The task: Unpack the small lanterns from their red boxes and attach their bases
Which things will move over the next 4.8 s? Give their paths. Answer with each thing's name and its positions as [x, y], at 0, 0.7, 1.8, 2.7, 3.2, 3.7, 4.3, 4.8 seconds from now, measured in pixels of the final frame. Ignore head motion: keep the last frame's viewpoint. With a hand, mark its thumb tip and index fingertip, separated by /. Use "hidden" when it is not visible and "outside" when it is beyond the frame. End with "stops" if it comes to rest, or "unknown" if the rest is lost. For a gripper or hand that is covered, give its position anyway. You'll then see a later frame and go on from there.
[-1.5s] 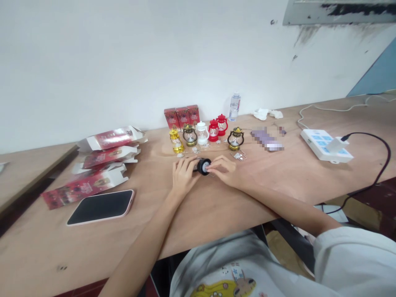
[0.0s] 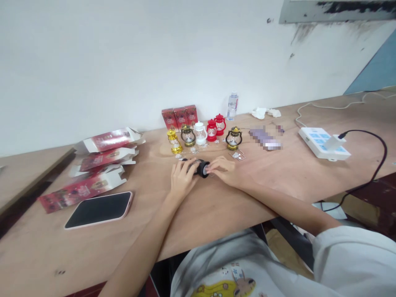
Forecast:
black mini lantern: [198, 167] [199, 169] [186, 162] [190, 165] [193, 167] [192, 166] [200, 161] [206, 163]
left hand: [198, 171]/[199, 163] [201, 173]/[201, 165] [180, 159]/[177, 158] [183, 160]/[189, 158] [187, 162]/[190, 159] [185, 161]/[188, 157] [200, 167]/[194, 163] [204, 175]/[203, 163]
right hand: [209, 170]/[209, 172] [211, 170]/[209, 174] [211, 162]/[212, 166] [211, 161]/[212, 165] [211, 163]/[211, 167] [211, 161]/[211, 165] [213, 162]/[212, 159] [205, 171]/[213, 147]

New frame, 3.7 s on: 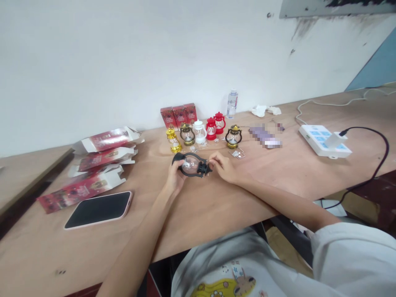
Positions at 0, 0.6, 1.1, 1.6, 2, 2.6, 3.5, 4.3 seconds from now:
black mini lantern: [192, 165] [199, 160] [205, 163] [212, 158] stops
red lantern box: [81, 191] [81, 191] [81, 191] [72, 194] [87, 181] [183, 171] [180, 177] [176, 178]
left hand: [184, 161]/[188, 156] [200, 166]/[193, 162] [204, 174]/[202, 162] [123, 177]/[115, 163] [117, 176]/[107, 163] [197, 187]/[192, 175] [194, 181]/[196, 172] [194, 182]/[193, 173]
right hand: [210, 160]/[210, 164] [212, 161]/[211, 158] [205, 170]/[213, 146] [208, 163]/[212, 149] [213, 166]/[218, 150] [202, 187]/[201, 181] [203, 181]/[199, 168] [209, 174]/[198, 167]

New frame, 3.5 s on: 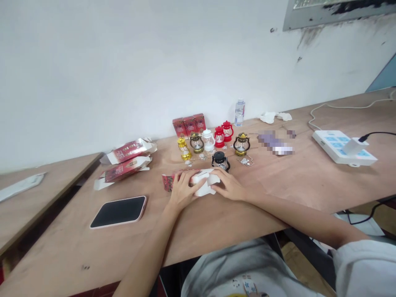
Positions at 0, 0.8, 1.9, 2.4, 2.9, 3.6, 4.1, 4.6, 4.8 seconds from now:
black mini lantern: [220, 163] [220, 163] [220, 163] [220, 163] [220, 163] [203, 151] [200, 172] hidden hidden
red lantern box: [191, 182] [188, 184] [192, 186] [197, 172] [201, 176] [201, 179] stops
left hand: [204, 187]/[206, 179] [203, 189]/[202, 179] [211, 194]/[209, 181] [196, 186]/[182, 165] [204, 183]/[182, 158] [207, 187]/[185, 171] [209, 190]/[187, 168] [206, 189]/[200, 169] [206, 189]/[200, 169]
right hand: [212, 187]/[208, 175] [217, 180]/[207, 174] [209, 191]/[211, 179] [207, 197]/[201, 185] [218, 170]/[216, 154] [201, 155]/[209, 128] [202, 167]/[204, 169] [204, 166]/[198, 145] [200, 171]/[191, 153]

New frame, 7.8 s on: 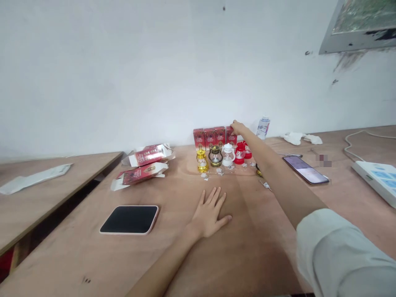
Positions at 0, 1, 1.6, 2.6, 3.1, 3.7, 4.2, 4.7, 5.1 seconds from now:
black and gold mini lantern: [259, 172] [268, 167] [224, 194] [204, 184] [213, 190] [223, 197] [224, 198] [218, 191] [217, 189]
right hand: [232, 135]/[231, 129] [261, 163]/[256, 152] [237, 190]/[233, 186] [221, 192]/[223, 176] [231, 192]/[228, 191] [230, 202]/[226, 204] [230, 199]/[227, 199] [237, 187]/[234, 188] [228, 189]/[227, 189]

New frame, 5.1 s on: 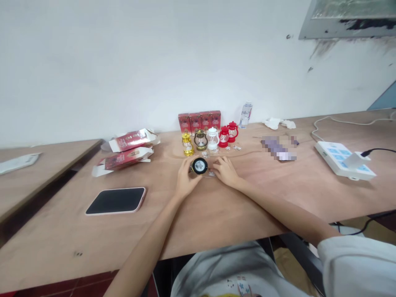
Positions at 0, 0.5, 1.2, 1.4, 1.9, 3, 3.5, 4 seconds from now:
small white battery cover: [212, 174] [212, 174] [212, 174] [212, 174] [212, 174] [212, 173] [211, 164] [199, 165]
right hand: [211, 169]/[210, 169] [209, 162]/[205, 164] [206, 163]/[206, 164] [206, 170]/[208, 170] [200, 158]/[200, 161] [213, 176]/[208, 172] [213, 163]/[209, 157] [206, 167]/[200, 169]

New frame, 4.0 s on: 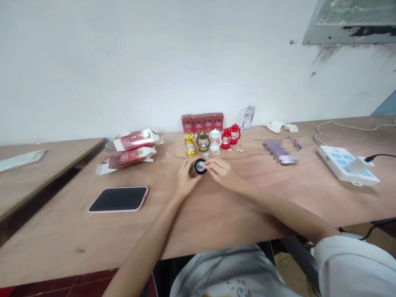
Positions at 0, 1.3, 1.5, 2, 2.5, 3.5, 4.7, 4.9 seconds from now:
right hand: [208, 168]/[203, 170] [206, 171]/[203, 170] [206, 171]/[202, 172] [207, 171]/[202, 173] [208, 171]/[202, 173] [204, 170]/[206, 161] [210, 171]/[205, 172] [211, 170]/[208, 167]

